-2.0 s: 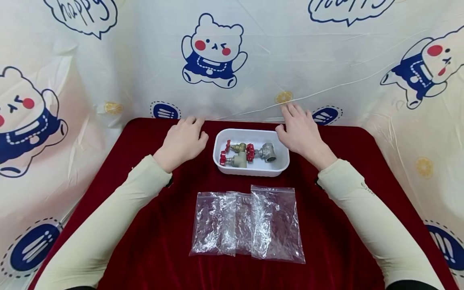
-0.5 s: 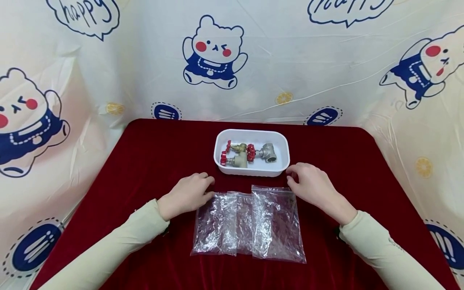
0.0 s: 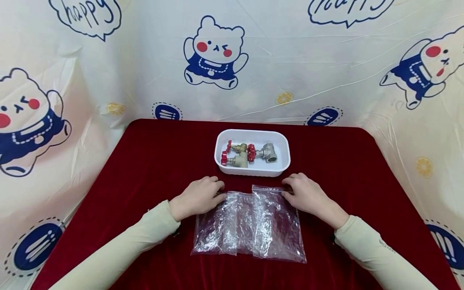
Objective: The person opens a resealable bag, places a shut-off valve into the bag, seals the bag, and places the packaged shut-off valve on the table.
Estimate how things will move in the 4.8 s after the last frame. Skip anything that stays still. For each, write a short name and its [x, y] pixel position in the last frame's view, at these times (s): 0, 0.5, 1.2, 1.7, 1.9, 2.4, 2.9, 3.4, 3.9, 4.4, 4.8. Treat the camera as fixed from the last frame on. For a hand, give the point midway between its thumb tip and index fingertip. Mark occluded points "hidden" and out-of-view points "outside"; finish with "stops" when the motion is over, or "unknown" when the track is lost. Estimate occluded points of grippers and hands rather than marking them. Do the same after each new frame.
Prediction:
large clear resealable bag: [278, 224] [278, 224] [279, 223] [277, 221] [276, 221] [275, 218] [274, 214] [274, 200] [264, 185] [255, 187] [254, 188]
small clear resealable bag: [216, 223] [216, 223] [218, 223] [219, 214] stops
small clear resealable bag: [244, 224] [244, 224] [245, 220] [245, 212] stops
left hand: [218, 194] [222, 198] [220, 197] [222, 189] [221, 189] [224, 186] [240, 187] [251, 190] [256, 178] [251, 183] [249, 183]
right hand: [277, 188] [276, 189] [277, 192] [275, 188] [274, 187] [274, 185] [272, 180] [274, 173] [262, 181] [255, 192] [255, 181]

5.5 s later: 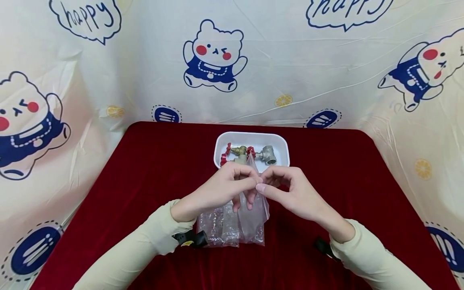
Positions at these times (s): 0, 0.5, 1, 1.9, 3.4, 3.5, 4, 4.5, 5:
left hand: [252, 189] [250, 195] [251, 190] [248, 184] [245, 181] [245, 181] [246, 179] [250, 181] [244, 179]
right hand: [251, 188] [254, 191] [254, 187] [254, 183] [253, 182] [253, 182] [252, 182] [253, 183] [260, 181]

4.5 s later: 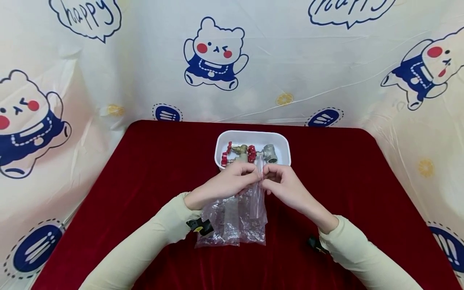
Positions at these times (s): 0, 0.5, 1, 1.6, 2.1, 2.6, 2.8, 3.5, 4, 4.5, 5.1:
large clear resealable bag: [254, 193] [263, 190] [268, 189] [267, 186] [265, 178] [263, 178] [263, 178] [256, 175] [255, 175] [259, 175] [254, 175]
left hand: [251, 181] [245, 178] [239, 174] [238, 170] [256, 174] [259, 176] [261, 174] [253, 165] [255, 166] [259, 169] [255, 165]
right hand: [254, 183] [261, 181] [266, 181] [268, 176] [262, 170] [261, 174] [261, 173] [254, 179] [251, 191] [254, 187] [252, 193]

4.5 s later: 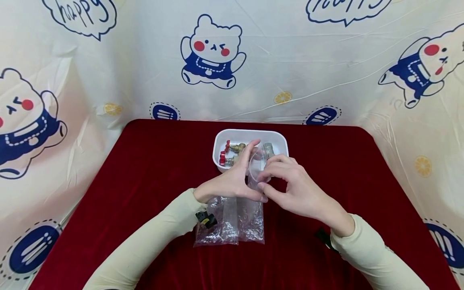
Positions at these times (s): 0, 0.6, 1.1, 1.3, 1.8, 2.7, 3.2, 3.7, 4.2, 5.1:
right hand: [252, 186] [250, 192] [258, 183] [265, 180] [263, 175] [263, 183] [268, 168] [268, 129] [256, 147] [257, 148]

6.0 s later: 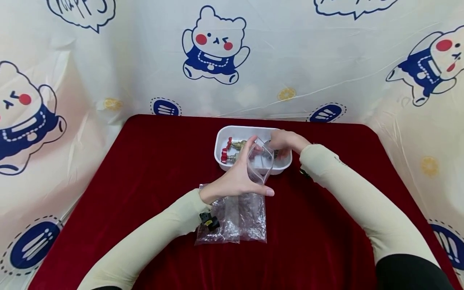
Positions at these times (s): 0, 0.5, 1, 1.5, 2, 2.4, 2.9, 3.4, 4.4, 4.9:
silver shut-off valve with red handwheel: [264, 148] [266, 150] [268, 148] [267, 149] [267, 152] [265, 151] [265, 149] [272, 140] [281, 125] [284, 125]
right hand: [263, 149] [264, 148] [266, 145] [267, 150] [266, 155] [261, 153] [260, 151] [269, 134] [281, 119] [284, 117]

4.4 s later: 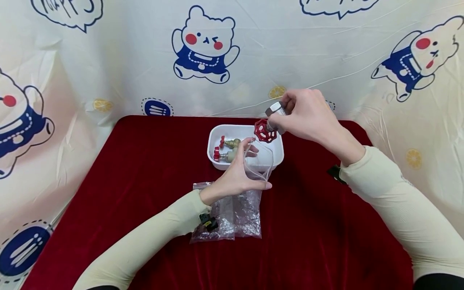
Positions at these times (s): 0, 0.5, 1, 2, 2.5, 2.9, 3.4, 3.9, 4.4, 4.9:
large clear resealable bag: [258, 168] [259, 167] [259, 168] [260, 171] [260, 172] [260, 174] [261, 175] [259, 175] [256, 177] [256, 180]
silver shut-off valve with red handwheel: [271, 122] [273, 122] [270, 134] [264, 150] [261, 156] [259, 158] [257, 159] [254, 161] [250, 162] [250, 163]
right hand: [271, 116] [273, 114] [268, 125] [259, 142] [257, 152] [256, 155] [254, 159] [252, 164] [251, 164] [249, 166]

